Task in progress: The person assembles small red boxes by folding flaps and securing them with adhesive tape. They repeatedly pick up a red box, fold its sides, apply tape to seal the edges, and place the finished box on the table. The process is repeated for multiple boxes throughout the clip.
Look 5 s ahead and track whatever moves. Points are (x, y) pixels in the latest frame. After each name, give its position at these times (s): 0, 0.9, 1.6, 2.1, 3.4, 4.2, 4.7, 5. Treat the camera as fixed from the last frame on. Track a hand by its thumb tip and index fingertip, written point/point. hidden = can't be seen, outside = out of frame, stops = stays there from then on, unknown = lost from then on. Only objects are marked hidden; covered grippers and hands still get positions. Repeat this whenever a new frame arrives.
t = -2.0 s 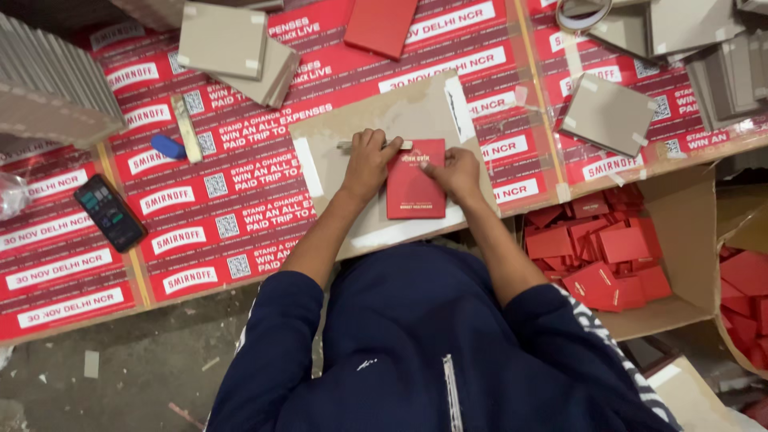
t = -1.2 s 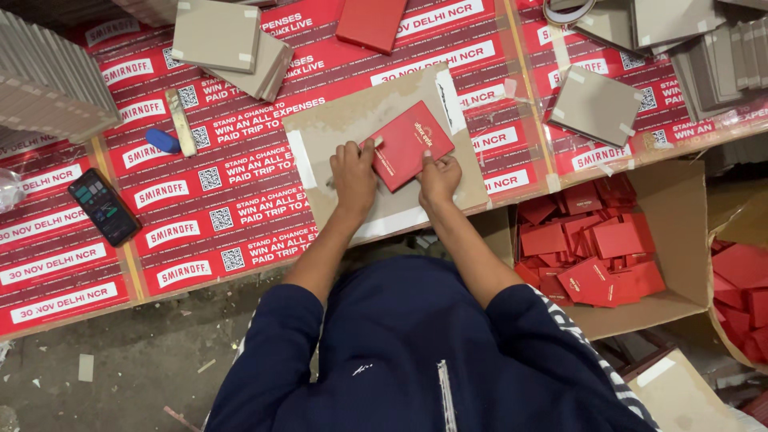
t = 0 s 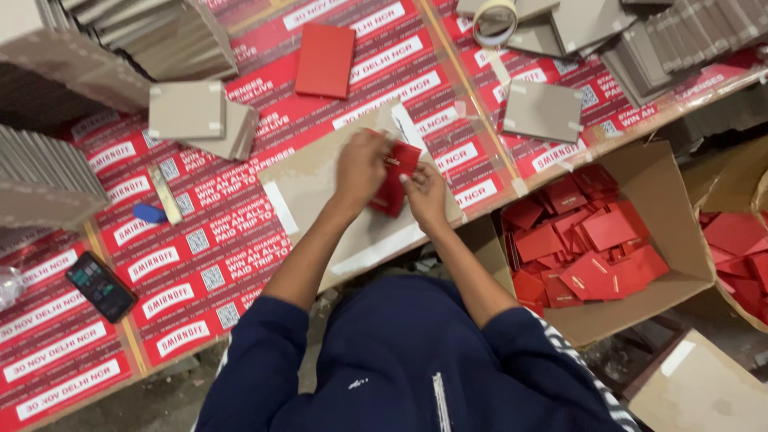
red box with gold lettering: (396, 178) (392, 168) (390, 178) (388, 175) (417, 170) (371, 192) stops
flat white-tipped folding tool: (383, 137) (358, 215) (372, 143) (319, 180) (336, 134) (396, 193) (309, 173) (323, 195)
left hand: (379, 151)/(389, 136) (369, 220)/(379, 202) (377, 165)/(388, 156) (335, 185)/(344, 168) (341, 149)/(335, 132) (399, 192)/(389, 176) (318, 161)/(318, 159) (339, 168)/(343, 176)
right hand: (401, 174)/(405, 161) (388, 222)/(391, 215) (390, 227)/(387, 213) (390, 227)/(389, 213) (467, 149)/(446, 141) (407, 204)/(408, 199) (389, 196)/(388, 185) (384, 204)/(379, 182)

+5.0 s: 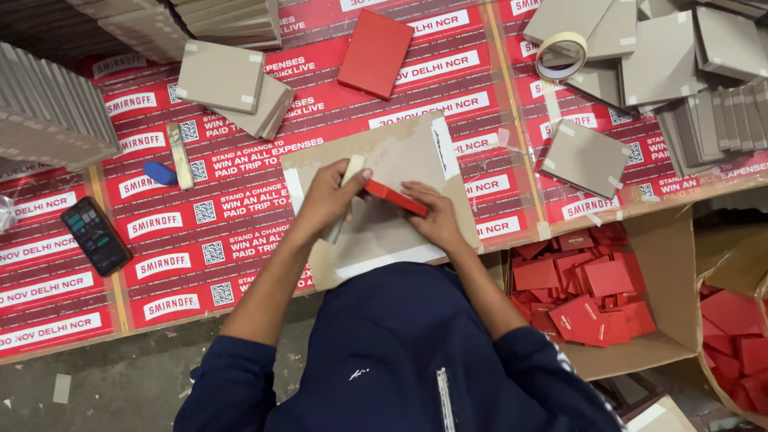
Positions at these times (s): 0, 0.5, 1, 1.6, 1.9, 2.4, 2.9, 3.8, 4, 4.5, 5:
red box with gold lettering: (395, 198) (399, 205) (410, 195) (403, 207) (404, 212) (400, 206) (394, 199) (398, 203) (399, 181) (399, 173) (414, 199)
flat white-tipped folding tool: (344, 196) (401, 200) (373, 209) (391, 198) (385, 160) (403, 193) (398, 234) (358, 249) (358, 225) (401, 236) (393, 213)
left hand: (367, 172)/(369, 179) (413, 208)/(404, 181) (392, 183)/(392, 190) (386, 200)/(394, 180) (404, 171)/(422, 162) (419, 197)/(427, 180) (425, 242)/(431, 227) (374, 260)/(390, 250) (355, 237)/(365, 217) (395, 250)/(404, 232) (412, 225)/(404, 177)
right hand: (401, 213)/(401, 190) (403, 217)/(402, 207) (426, 179)/(418, 167) (421, 195)/(429, 184) (417, 203)/(424, 186) (459, 169)/(431, 179) (472, 164)/(428, 178) (414, 193)/(417, 189) (422, 178)/(424, 179) (422, 178)/(427, 173) (418, 197)/(404, 195)

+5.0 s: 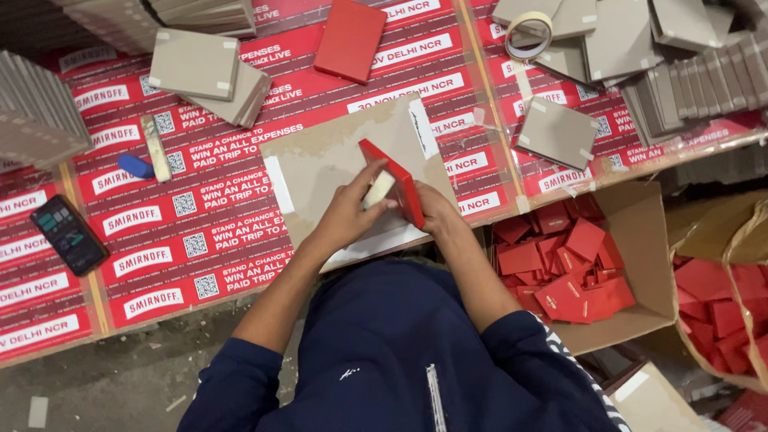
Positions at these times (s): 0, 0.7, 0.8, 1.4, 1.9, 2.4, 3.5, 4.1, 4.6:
red box with gold lettering: (396, 181) (382, 205) (382, 200) (379, 184) (420, 177) (421, 185) (407, 182) (422, 204) (407, 194)
flat white-tipped folding tool: (376, 192) (347, 204) (348, 206) (333, 186) (387, 222) (388, 227) (371, 224) (381, 238) (371, 229)
left hand: (395, 203)/(384, 156) (367, 174)/(370, 192) (364, 173)/(378, 187) (347, 171)/(367, 171) (396, 183)/(400, 197) (400, 186)/(394, 191) (375, 185)/(379, 198) (394, 199)/(399, 211) (380, 194)/(383, 203)
right hand: (401, 182)/(387, 181) (414, 185)/(400, 177) (409, 187)/(401, 173) (421, 188)/(411, 186) (454, 193)/(450, 192) (455, 179)/(449, 176) (439, 163)/(435, 170) (460, 198)/(455, 206) (442, 186)/(437, 195)

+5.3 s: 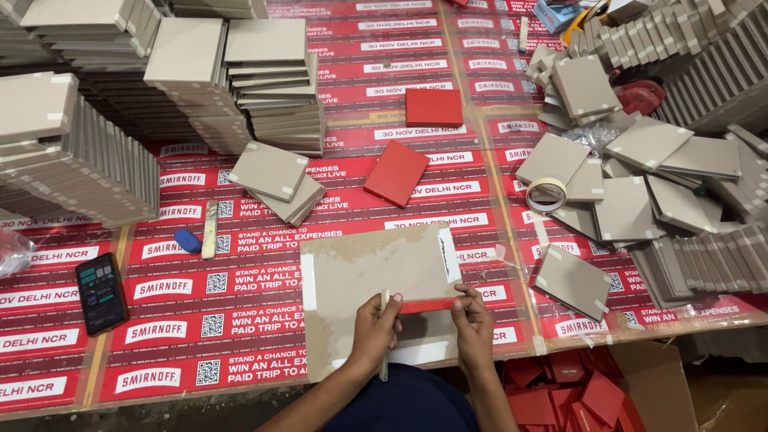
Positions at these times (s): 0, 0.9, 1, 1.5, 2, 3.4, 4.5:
red box with gold lettering: (427, 305) (427, 308) (424, 311) (443, 304) (430, 300) hidden hidden
red box with gold lettering: (433, 107) (433, 107) (433, 107) (433, 107) (433, 107) (433, 107) (422, 262)
flat white-tipped folding tool: (385, 335) (384, 336) (383, 341) (379, 342) (379, 334) (361, 278) (363, 278)
left hand: (398, 296)/(399, 312) (399, 298)/(401, 314) (401, 306)/(401, 318) (403, 328)/(406, 302) (401, 331)/(409, 299) (357, 285)/(353, 269) (360, 287)/(355, 270)
right hand: (455, 301)/(449, 312) (457, 307)/(451, 311) (459, 316)/(453, 320) (451, 362)/(457, 355) (446, 366)/(451, 354) (426, 197)/(442, 173) (405, 261)/(444, 241)

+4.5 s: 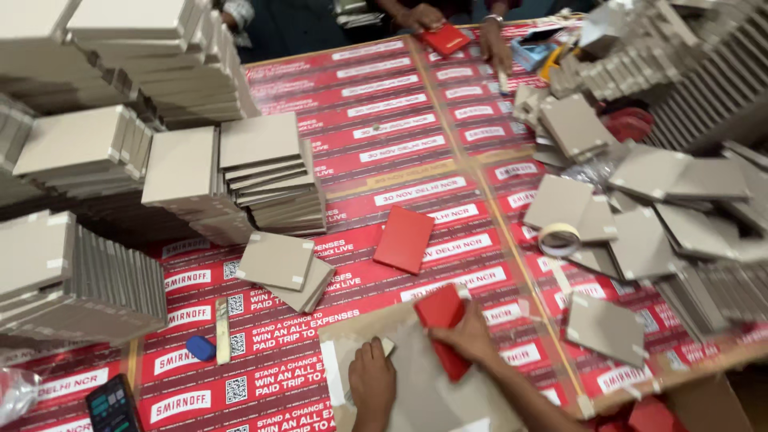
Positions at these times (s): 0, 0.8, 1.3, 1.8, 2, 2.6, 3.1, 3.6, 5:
red box with gold lettering: (445, 329) (423, 375) (429, 347) (433, 356) (433, 355) (424, 359) (411, 358) (423, 339) (425, 330)
flat white-tipped folding tool: (385, 348) (392, 348) (387, 342) (376, 319) (379, 334) (394, 331) (388, 321) (381, 311) (400, 350)
left hand: (383, 357)/(375, 340) (408, 348)/(393, 346) (387, 337)/(387, 332) (410, 315)/(417, 309) (409, 337)/(418, 327) (399, 343)/(393, 327) (461, 327)/(456, 325) (377, 314)/(378, 305) (403, 362)/(401, 350)
right hand: (427, 329)/(462, 297) (435, 351)/(421, 353) (446, 323)/(431, 325) (437, 319)/(432, 333) (438, 319)/(435, 333) (433, 333)/(421, 339) (476, 321)/(426, 326) (438, 324)/(426, 320) (437, 320)/(431, 312)

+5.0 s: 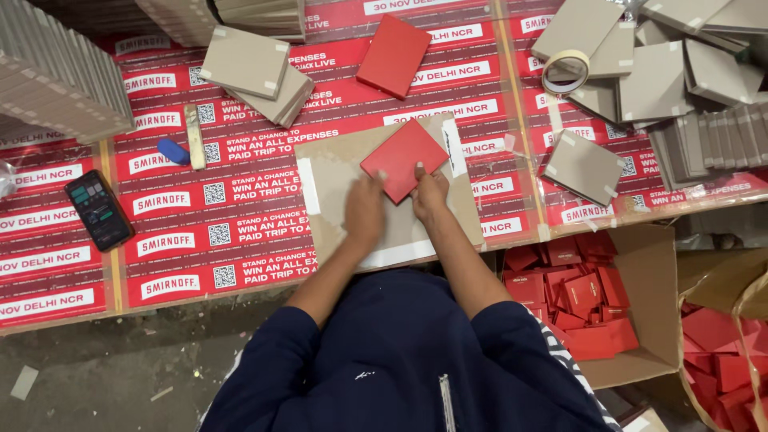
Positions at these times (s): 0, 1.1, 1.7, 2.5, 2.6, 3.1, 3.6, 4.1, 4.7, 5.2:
red box with gold lettering: (404, 160) (402, 165) (402, 166) (410, 191) (410, 194) (409, 194) (391, 178) (374, 175) (399, 151) (408, 161)
flat white-tipped folding tool: (378, 179) (338, 148) (355, 190) (394, 140) (401, 140) (349, 190) (385, 139) (364, 118) (331, 84) (371, 165)
left hand: (380, 190)/(379, 179) (344, 156)/(352, 139) (366, 195)/(379, 178) (403, 152)/(417, 147) (412, 152)/(426, 149) (353, 209)/(370, 203) (377, 154)/(382, 135) (417, 198)/(424, 178) (340, 99)/(343, 78) (369, 179)/(373, 161)
right hand: (419, 154)/(414, 148) (382, 219)/(391, 189) (382, 220)/(392, 188) (414, 252)/(411, 218) (413, 252)/(410, 219) (412, 254)/(409, 221) (380, 240)/(378, 206) (381, 241)/(383, 205) (397, 186)/(404, 161) (414, 177)/(421, 163)

